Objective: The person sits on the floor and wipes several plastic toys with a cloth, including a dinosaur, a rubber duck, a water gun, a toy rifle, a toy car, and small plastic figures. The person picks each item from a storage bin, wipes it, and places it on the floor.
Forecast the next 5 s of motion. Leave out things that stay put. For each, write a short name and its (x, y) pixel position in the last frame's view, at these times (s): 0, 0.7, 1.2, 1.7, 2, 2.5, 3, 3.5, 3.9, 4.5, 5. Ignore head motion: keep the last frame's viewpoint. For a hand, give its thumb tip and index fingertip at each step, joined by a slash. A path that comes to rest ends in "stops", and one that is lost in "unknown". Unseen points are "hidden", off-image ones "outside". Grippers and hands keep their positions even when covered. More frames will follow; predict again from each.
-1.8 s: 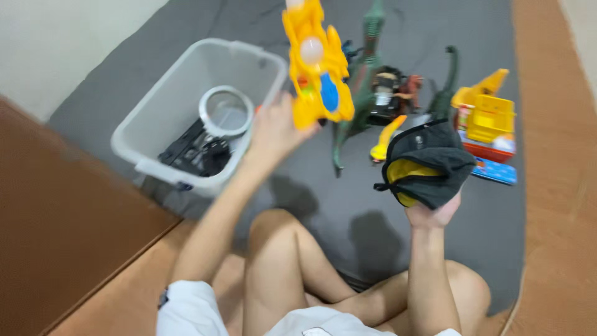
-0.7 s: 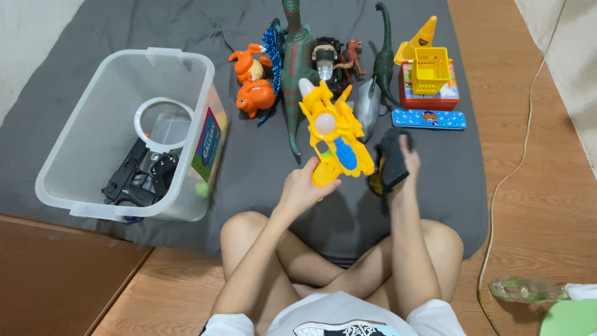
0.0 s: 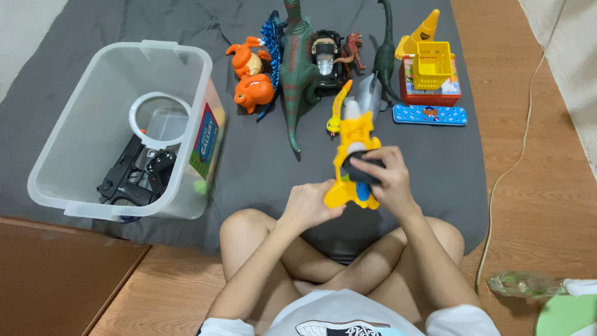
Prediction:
yellow toy blaster: (354, 161) (357, 188) (353, 186) (349, 179) (354, 188) (337, 154) (337, 137) (346, 125) (349, 117) (336, 126) (330, 130)
dark gray and yellow cloth: (364, 167) (361, 142) (352, 155) (363, 160) (344, 164) (347, 180) (359, 158) (358, 162) (338, 194) (357, 151) (335, 182)
left hand: (342, 208)/(335, 182) (345, 218)/(338, 190) (342, 219)/(335, 194) (339, 220)/(331, 195) (346, 218)/(337, 196) (337, 201)/(326, 181) (346, 182)/(328, 165) (340, 169)/(339, 147) (320, 153)/(332, 151) (317, 146)/(332, 144) (313, 149)/(330, 149)
right hand: (373, 178)/(354, 161) (360, 150)/(350, 130) (350, 169)/(340, 148) (362, 168)/(357, 147) (345, 169)/(336, 153) (345, 191)/(336, 172) (363, 167)/(356, 144) (341, 166)/(362, 144) (346, 166)/(352, 160) (359, 154)/(357, 136) (344, 191)/(326, 172)

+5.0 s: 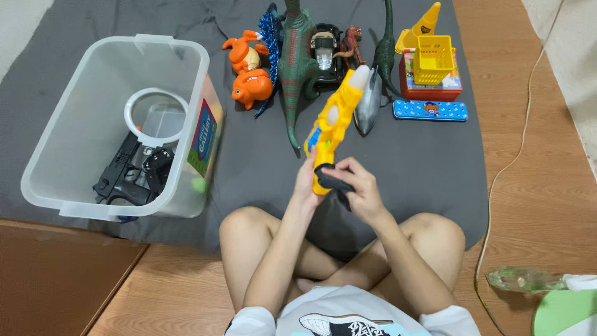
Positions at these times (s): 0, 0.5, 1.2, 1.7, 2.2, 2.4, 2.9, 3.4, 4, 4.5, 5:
yellow toy blaster: (330, 129) (346, 138) (329, 137) (342, 145) (332, 149) (336, 154) (341, 157) (339, 164) (335, 176) (348, 183) (353, 177)
dark gray and yellow cloth: (336, 182) (356, 164) (353, 206) (392, 137) (355, 159) (359, 153) (345, 161) (369, 161) (389, 156) (392, 150) (351, 154)
left hand: (314, 148)/(330, 148) (305, 149)/(331, 139) (301, 152)/(322, 147) (321, 162)/(333, 150) (302, 165)/(324, 156) (317, 167)/(334, 159) (302, 164)/(336, 158) (293, 174)/(328, 162) (281, 183)/(327, 172) (303, 177)/(343, 185) (312, 173)/(350, 183)
right hand: (345, 191)/(327, 172) (357, 169)/(351, 149) (364, 203)/(342, 183) (389, 138)/(398, 117) (367, 162)/(358, 141) (360, 151)/(359, 136) (351, 168)/(344, 152) (384, 158)/(379, 136) (391, 129)/(390, 136) (413, 139)/(396, 158) (369, 145)/(352, 152)

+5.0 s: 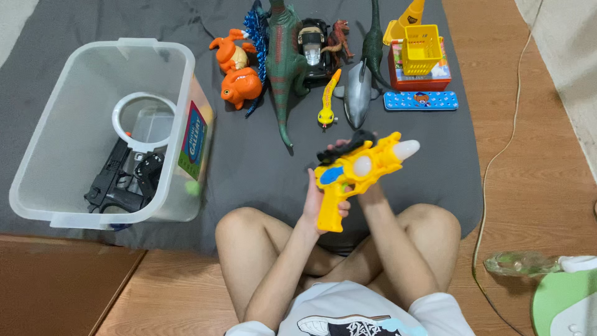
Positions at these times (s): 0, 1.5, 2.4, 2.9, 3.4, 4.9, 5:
yellow toy blaster: (348, 171) (268, 140) (252, 142) stops
dark gray and yellow cloth: (345, 147) (330, 188) (281, 123) (269, 127) (252, 141) (378, 141) (386, 138)
black toy pistol with orange tip: (108, 181) (108, 181) (108, 181) (144, 185) (144, 164) (343, 182) (342, 183)
left hand: (307, 169)/(345, 177) (268, 154)/(271, 153) (132, 135)/(129, 132) (143, 167)/(145, 164) (155, 168)/(149, 161) (324, 174)/(337, 184) (324, 176)/(335, 184)
right hand: (363, 138)/(346, 146) (343, 164)/(332, 166) (293, 117)/(273, 105) (283, 119)/(260, 110) (265, 124)/(246, 123) (415, 115)/(375, 128) (422, 116)/(382, 121)

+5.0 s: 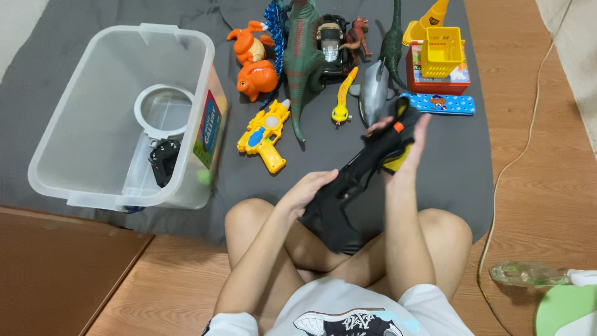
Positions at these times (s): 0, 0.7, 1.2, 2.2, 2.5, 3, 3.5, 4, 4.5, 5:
dark gray and yellow cloth: (398, 138) (390, 119) (410, 120) (372, 158) (419, 151) (345, 208) (341, 177) (347, 185) (351, 193) (380, 163)
black toy pistol with orange tip: (353, 179) (355, 163) (342, 156) (339, 171) (330, 150) (334, 136) (310, 147) (320, 130) (330, 137) (318, 148)
left hand: (335, 172)/(345, 181) (343, 179)/(338, 167) (321, 176)/(335, 172) (322, 179)/(338, 192) (298, 170)/(318, 167) (308, 164)/(321, 152) (331, 163)/(298, 139) (330, 155)/(319, 135) (326, 153)/(295, 133) (300, 143)/(311, 128)
right hand: (436, 118)/(395, 120) (385, 114)/(386, 111) (399, 119)/(422, 112) (368, 149)/(378, 144) (454, 133)/(426, 131) (341, 163)/(342, 172) (349, 166)/(349, 161) (340, 172)/(346, 163) (355, 167)/(349, 162) (385, 147)/(392, 141)

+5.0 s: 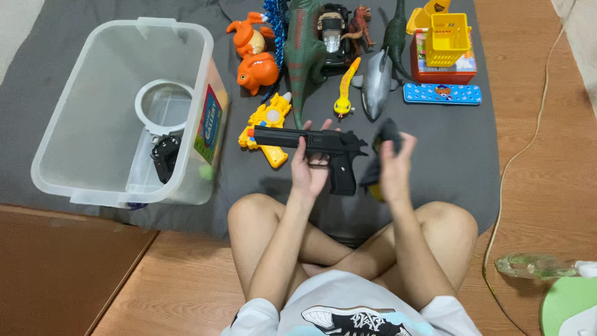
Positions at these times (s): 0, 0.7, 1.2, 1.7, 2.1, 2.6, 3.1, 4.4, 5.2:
dark gray and yellow cloth: (382, 157) (349, 174) (352, 183) (389, 177) (345, 166) (360, 194) (360, 170) (356, 184) (341, 160)
black toy pistol with orange tip: (317, 143) (311, 145) (312, 144) (317, 141) (316, 147) (341, 153) (355, 156) (332, 145) (329, 133)
left hand: (299, 137)/(310, 122) (287, 144)/(302, 131) (287, 142)/(301, 129) (294, 138)/(309, 125) (317, 150)/(332, 137) (350, 181)/(351, 171) (357, 201)/(364, 192) (324, 140)/(327, 141) (336, 167)/(335, 156)
right hand: (386, 140)/(394, 134) (343, 184)/(347, 167) (348, 176)/(348, 166) (410, 163)/(393, 157) (335, 167)/(344, 140) (370, 154)/(374, 155) (349, 162)/(364, 141) (344, 166)/(349, 155) (348, 162)/(346, 129)

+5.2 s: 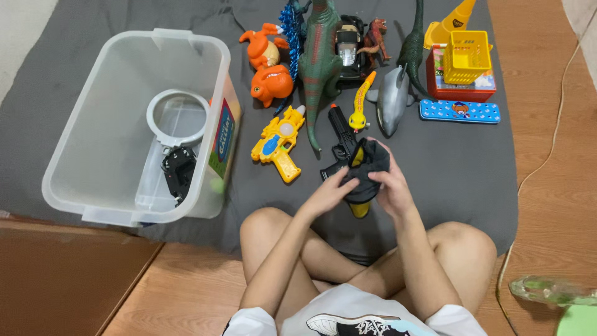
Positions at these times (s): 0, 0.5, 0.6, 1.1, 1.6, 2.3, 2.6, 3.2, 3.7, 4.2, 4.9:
dark gray and yellow cloth: (365, 174) (371, 184) (364, 185) (366, 214) (359, 200) (352, 177) (331, 177) (297, 150) (301, 162) (366, 159) (437, 148)
black and white toy car: (179, 172) (179, 172) (179, 172) (179, 172) (179, 172) (179, 172) (179, 172) (217, 180) (213, 173) (210, 91) (367, 147)
left hand: (358, 180)/(356, 168) (334, 184)/(332, 174) (348, 194)/(342, 174) (354, 202)/(345, 195) (312, 180)/(321, 183) (338, 172)/(340, 159) (308, 184)/(301, 168) (234, 157)/(193, 144) (223, 156)/(189, 155) (180, 87)/(213, 86) (338, 132)/(379, 132)
right hand: (373, 178)/(372, 143) (372, 186)/(375, 150) (363, 193)/(366, 153) (383, 211)/(380, 191) (402, 175)/(412, 175) (358, 182)/(344, 175) (342, 162)/(322, 150) (311, 129)/(293, 120) (315, 144)/(299, 139) (398, 142)/(373, 133) (431, 143)/(422, 126)

